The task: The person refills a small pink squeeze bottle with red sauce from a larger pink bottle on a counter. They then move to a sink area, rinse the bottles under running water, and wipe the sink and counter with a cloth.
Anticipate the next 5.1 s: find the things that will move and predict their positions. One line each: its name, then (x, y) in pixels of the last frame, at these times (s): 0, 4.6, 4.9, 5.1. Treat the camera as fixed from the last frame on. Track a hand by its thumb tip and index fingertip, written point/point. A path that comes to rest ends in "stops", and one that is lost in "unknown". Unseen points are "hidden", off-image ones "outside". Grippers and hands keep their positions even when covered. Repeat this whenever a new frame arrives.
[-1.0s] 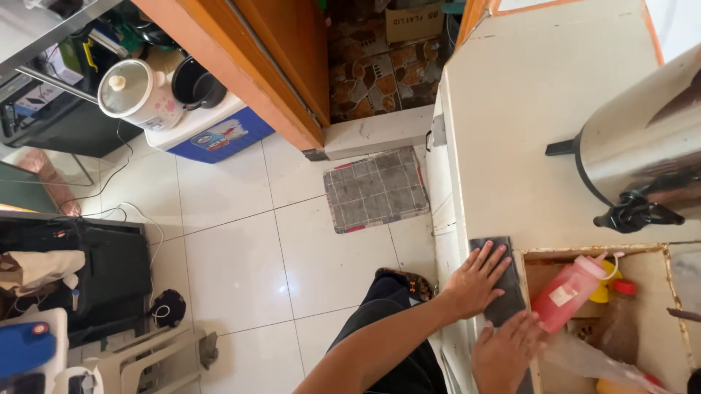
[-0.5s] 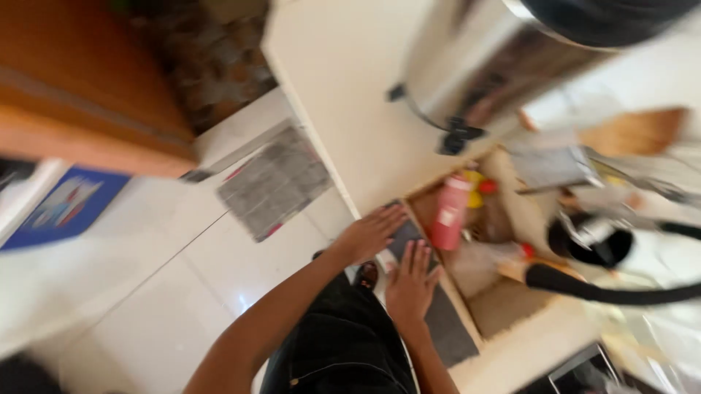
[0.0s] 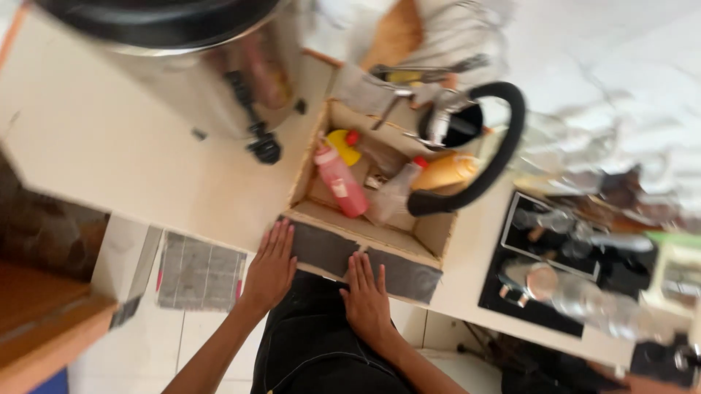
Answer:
left hand: (297, 257)/(290, 225) outside outside outside
right hand: (342, 290)/(353, 259) outside outside outside

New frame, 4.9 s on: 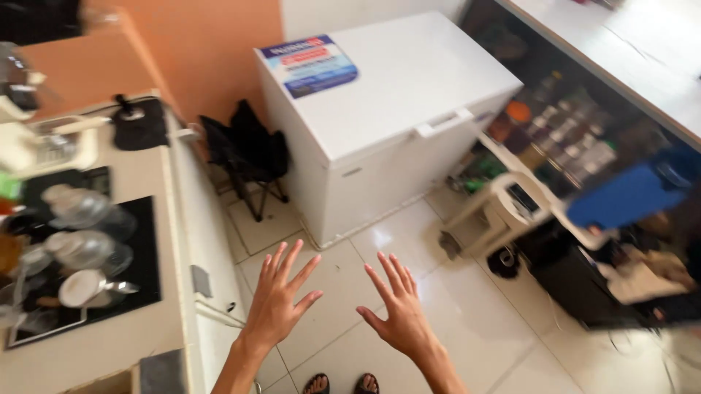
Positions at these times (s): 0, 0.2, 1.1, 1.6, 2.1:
left hand: (321, 292)/(317, 255) (279, 327)/(271, 288) outside outside outside
right hand: (359, 308)/(368, 265) (321, 328)/(321, 280) outside outside outside

